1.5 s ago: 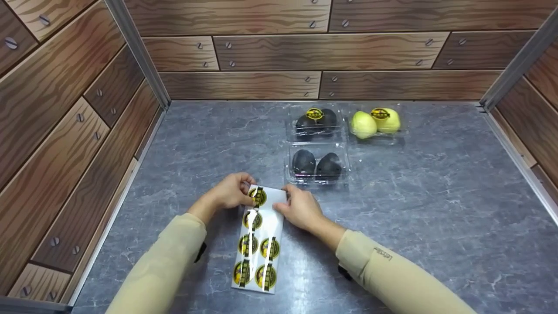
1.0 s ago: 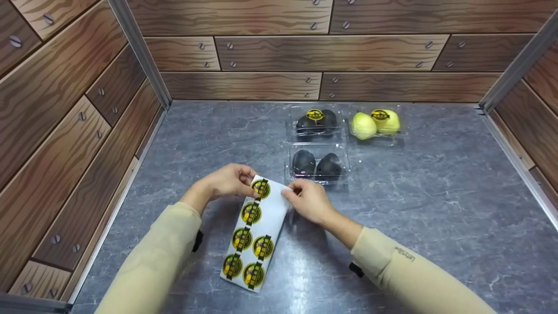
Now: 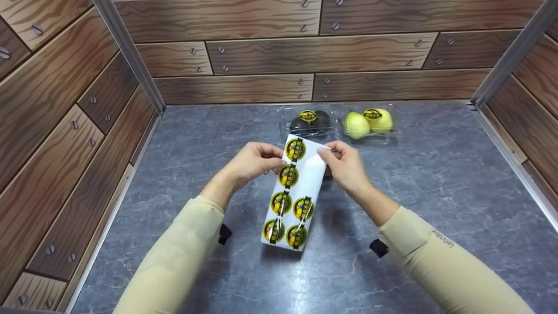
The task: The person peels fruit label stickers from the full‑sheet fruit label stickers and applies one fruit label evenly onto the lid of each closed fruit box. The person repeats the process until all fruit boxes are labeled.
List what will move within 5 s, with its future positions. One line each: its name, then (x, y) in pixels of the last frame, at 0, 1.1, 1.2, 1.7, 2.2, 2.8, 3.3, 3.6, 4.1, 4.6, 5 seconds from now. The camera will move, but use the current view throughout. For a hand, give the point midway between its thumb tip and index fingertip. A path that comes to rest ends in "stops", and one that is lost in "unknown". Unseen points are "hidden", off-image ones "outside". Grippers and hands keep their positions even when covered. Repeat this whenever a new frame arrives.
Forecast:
white sheet of fruit label stickers: (295, 193) (298, 179) (298, 180) (301, 181) (300, 186) (303, 186) (306, 186) stops
round yellow and black fruit label: (296, 149) (308, 141) (310, 142) (313, 143) (313, 145) (311, 147) (311, 149) (312, 150) hidden hidden hidden
left hand: (295, 167) (307, 157) (309, 158) (314, 158) (317, 158) (319, 159) stops

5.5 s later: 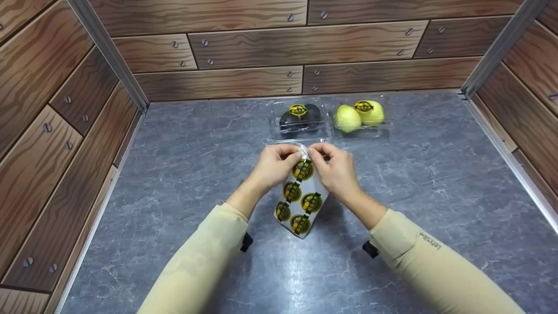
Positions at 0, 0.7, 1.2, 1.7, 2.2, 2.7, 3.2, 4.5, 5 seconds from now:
white sheet of fruit label stickers: (299, 187) (298, 188) (299, 190) (299, 191) (295, 192) (291, 191) (284, 193) (235, 211) (232, 213)
left hand: (311, 158) (309, 159) (308, 159) (306, 160) (302, 162) (299, 162) (291, 164) (233, 183) (226, 188)
right hand: (315, 154) (318, 152) (320, 151) (320, 151) (321, 150) (325, 148) (329, 148) (333, 151) (335, 151)

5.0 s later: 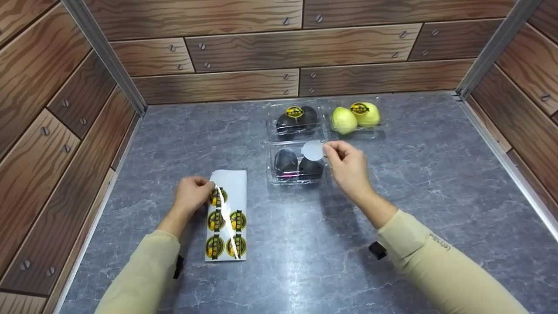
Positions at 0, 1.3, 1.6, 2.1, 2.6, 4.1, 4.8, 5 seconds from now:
round yellow and black fruit label: (313, 150) (315, 149) (316, 148) (313, 146) (306, 149) (303, 152) (298, 153) (297, 149)
left hand: (223, 190) (219, 173) (238, 160) (282, 159) (304, 160) (305, 164) (299, 163) (298, 159)
right hand: (330, 152) (332, 151) (334, 150) (330, 151) (323, 154) (321, 158) (321, 153) (324, 150)

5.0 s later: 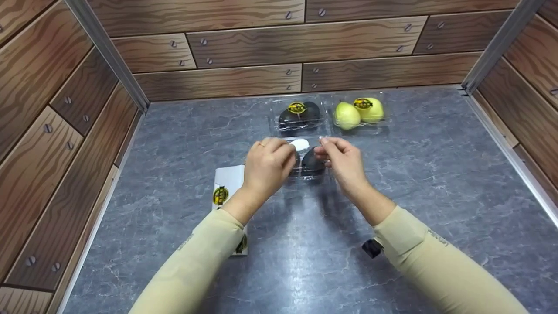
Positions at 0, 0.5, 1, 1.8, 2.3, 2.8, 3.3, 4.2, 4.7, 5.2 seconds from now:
round yellow and black fruit label: (299, 145) (296, 132) (304, 128) (309, 130) (310, 136) (311, 141) (308, 143) (303, 143) (302, 146) (302, 148)
left hand: (301, 155) (299, 144) (305, 139) (310, 142) (308, 149) (307, 146) (306, 148) (299, 149) (298, 152) (298, 154)

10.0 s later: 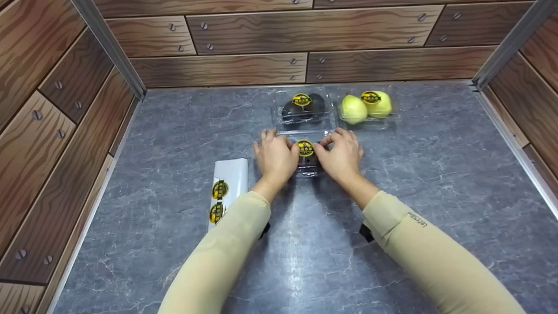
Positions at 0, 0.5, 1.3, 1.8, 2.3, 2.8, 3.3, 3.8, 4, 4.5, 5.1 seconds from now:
left hand: (302, 151) (300, 152) (295, 137) (295, 138) (292, 139) (293, 140) (295, 142) (292, 141) (292, 141) (292, 141) (296, 145)
right hand: (326, 151) (327, 151) (324, 134) (325, 136) (329, 136) (329, 138) (327, 140) (330, 138) (331, 139) (332, 138) (329, 142)

